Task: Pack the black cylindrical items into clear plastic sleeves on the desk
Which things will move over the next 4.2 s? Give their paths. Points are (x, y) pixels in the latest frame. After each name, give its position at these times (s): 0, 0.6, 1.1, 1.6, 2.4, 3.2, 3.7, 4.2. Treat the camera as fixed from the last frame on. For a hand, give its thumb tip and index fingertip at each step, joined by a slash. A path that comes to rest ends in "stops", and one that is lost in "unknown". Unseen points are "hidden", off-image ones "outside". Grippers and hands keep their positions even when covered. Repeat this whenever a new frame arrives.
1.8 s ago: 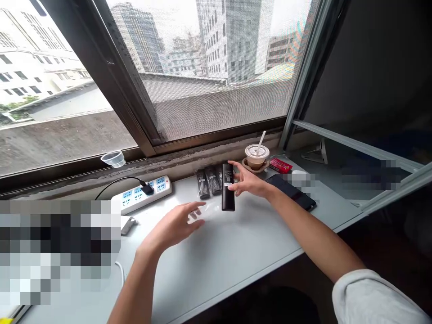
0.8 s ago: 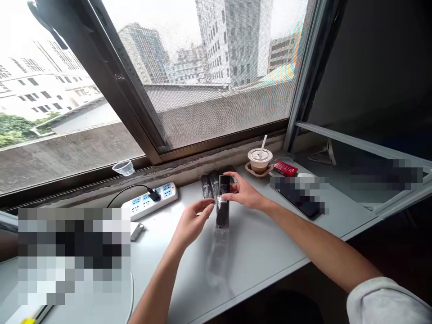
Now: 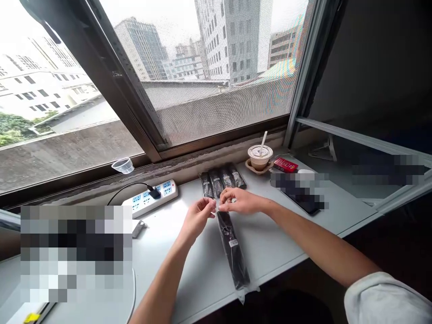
black remote-like item: (233, 250) (230, 237) (230, 244) (232, 249) (221, 226) (218, 214) (207, 199) (196, 184)
clear plastic sleeve: (233, 252) (230, 237) (230, 242) (232, 247) (221, 226) (218, 211) (208, 194) (196, 184)
left hand: (219, 201)/(216, 208) (217, 201)/(217, 204) (217, 199)/(218, 201) (221, 201)/(221, 203) (215, 210)/(214, 214) (220, 207)/(218, 205) (209, 203)/(208, 185) (196, 187)/(193, 179)
right hand: (219, 209)/(221, 207) (222, 194)/(220, 183) (222, 198)/(218, 195) (222, 193)/(221, 197) (220, 200)/(221, 196) (222, 194)/(224, 193) (231, 183)/(228, 177) (240, 189)/(232, 182)

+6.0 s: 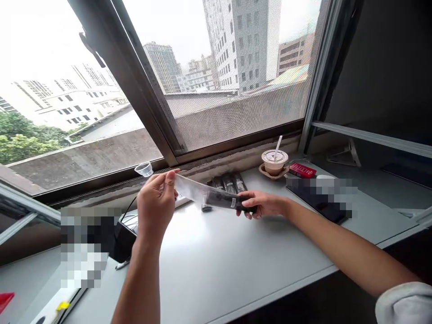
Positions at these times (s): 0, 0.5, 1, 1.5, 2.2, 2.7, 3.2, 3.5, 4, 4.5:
black remote-like item: (231, 202) (240, 204) (249, 193) (243, 204) (234, 207) (231, 211) (221, 205) (223, 205) (220, 204) (228, 205)
clear plastic sleeve: (205, 193) (219, 216) (233, 239) stops
left hand: (176, 174)/(176, 170) (219, 215)/(223, 200) (238, 238)/(240, 214) (238, 221)/(241, 207) (224, 213)/(230, 199) (217, 214)/(222, 200) (207, 211)/(210, 197) (208, 210)/(211, 197) (209, 209)/(211, 197) (213, 209)/(217, 197)
right hand: (245, 204)/(235, 203) (246, 206)/(246, 200) (244, 185)/(242, 181) (236, 207)/(235, 200) (234, 207)/(233, 198) (238, 207)/(234, 198) (243, 201)/(241, 200) (244, 201)/(235, 188) (243, 202)/(234, 182) (240, 192)/(236, 192)

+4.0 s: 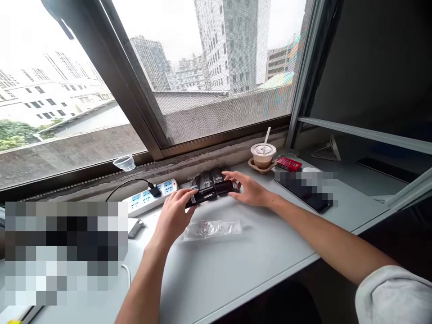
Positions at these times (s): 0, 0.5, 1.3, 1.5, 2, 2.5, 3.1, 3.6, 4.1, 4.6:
black remote-like item: (206, 193) (214, 193) (225, 201) (220, 189) (232, 181) (233, 183) (234, 182) (229, 185) (228, 200) (228, 221)
clear plastic sleeve: (213, 230) (213, 230) (213, 230) (213, 230) (217, 221) (215, 204) (216, 202) (216, 204) (231, 245) (234, 247)
left hand: (195, 203)/(198, 190) (200, 203)/(205, 190) (220, 210)/(227, 200) (224, 213)/(228, 203) (216, 229)/(220, 212) (212, 215)/(214, 198) (212, 214)/(215, 196) (222, 215)/(222, 195) (218, 201)/(218, 199) (221, 201)/(219, 202)
right hand: (232, 194)/(223, 173) (228, 183)/(224, 185) (227, 199)/(219, 194) (230, 192)/(222, 180) (232, 184)/(241, 159) (231, 186)/(237, 160) (230, 182)/(240, 158) (226, 188)/(238, 163) (225, 189)/(226, 173) (223, 195)/(222, 193)

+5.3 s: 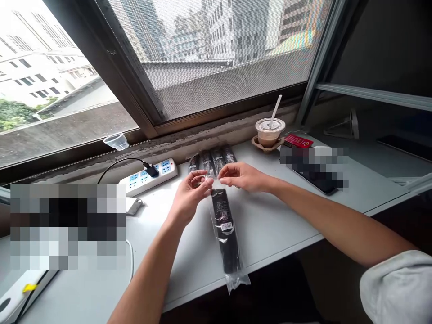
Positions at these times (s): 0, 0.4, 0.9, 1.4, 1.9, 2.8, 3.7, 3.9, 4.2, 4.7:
black remote-like item: (225, 229) (227, 218) (228, 212) (229, 212) (230, 206) (248, 166) (235, 158) (234, 157) (235, 156) (233, 150)
clear plastic sleeve: (225, 232) (228, 216) (229, 212) (229, 209) (230, 205) (248, 166) (235, 158) (233, 157) (234, 156) (233, 150)
left hand: (214, 178)/(207, 174) (214, 180)/(216, 183) (206, 177)/(213, 176) (221, 183)/(214, 169) (227, 185)/(224, 181) (220, 181)/(217, 179) (219, 183)/(219, 183) (219, 183)/(219, 183) (219, 184)/(219, 184) (219, 179)/(217, 178)
right hand: (220, 183)/(219, 180) (221, 173)/(217, 170) (225, 174)/(222, 177) (222, 179)/(219, 173) (220, 185)/(216, 173) (240, 153)/(239, 145) (240, 172)/(228, 160) (237, 172)/(227, 161) (240, 170)/(229, 159) (226, 170)/(226, 172)

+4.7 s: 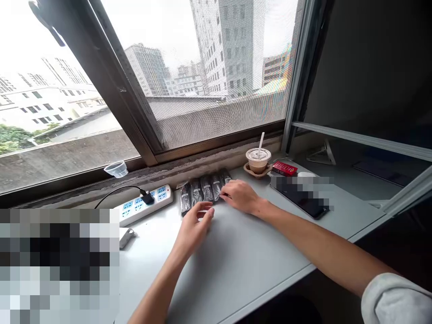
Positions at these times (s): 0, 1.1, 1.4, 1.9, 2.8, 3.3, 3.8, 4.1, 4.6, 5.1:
black remote-like item: (217, 188) (203, 204) (202, 203) (209, 204) (229, 187) (210, 196) (210, 204) (205, 204) (193, 201) (192, 202)
clear plastic sleeve: (217, 188) (198, 204) (192, 203) (202, 204) (207, 217) (209, 227) stops
left hand: (215, 206)/(213, 205) (162, 190)/(173, 189) (149, 189)/(160, 189) (198, 213)/(192, 187) (208, 226)/(208, 209) (214, 226)/(216, 210) (208, 213)/(216, 200) (202, 212)/(207, 198) (184, 212)/(188, 198) (187, 211)/(189, 198)
right hand: (222, 197)/(222, 198) (223, 204)/(214, 205) (224, 208)/(217, 202) (226, 206)/(217, 199) (233, 173)/(234, 174) (221, 199)/(218, 192) (218, 207)/(214, 202) (219, 205)/(218, 196) (228, 195)/(225, 196) (226, 197)/(224, 198)

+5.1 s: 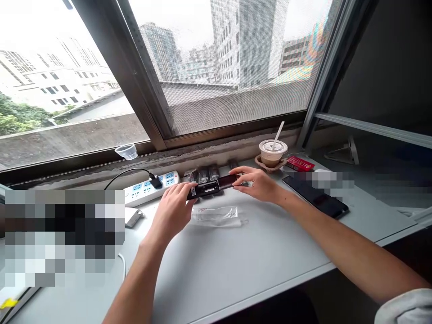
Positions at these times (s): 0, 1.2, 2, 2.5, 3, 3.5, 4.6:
black remote-like item: (207, 188) (206, 187) (225, 197) (227, 184) (242, 185) (236, 180) (223, 210)
clear plastic sleeve: (217, 217) (217, 217) (217, 217) (217, 217) (217, 207) (211, 238) (223, 247)
left hand: (194, 198)/(197, 185) (196, 198)/(198, 185) (217, 206)/(225, 191) (223, 204)/(225, 190) (218, 217)/(221, 201) (226, 212)/(228, 194) (221, 195)/(222, 199)
right hand: (235, 188)/(233, 189) (236, 185)/(228, 175) (230, 195)/(226, 188) (235, 188)/(226, 171) (240, 186)/(242, 159) (232, 185)/(249, 158) (228, 185)/(226, 179)

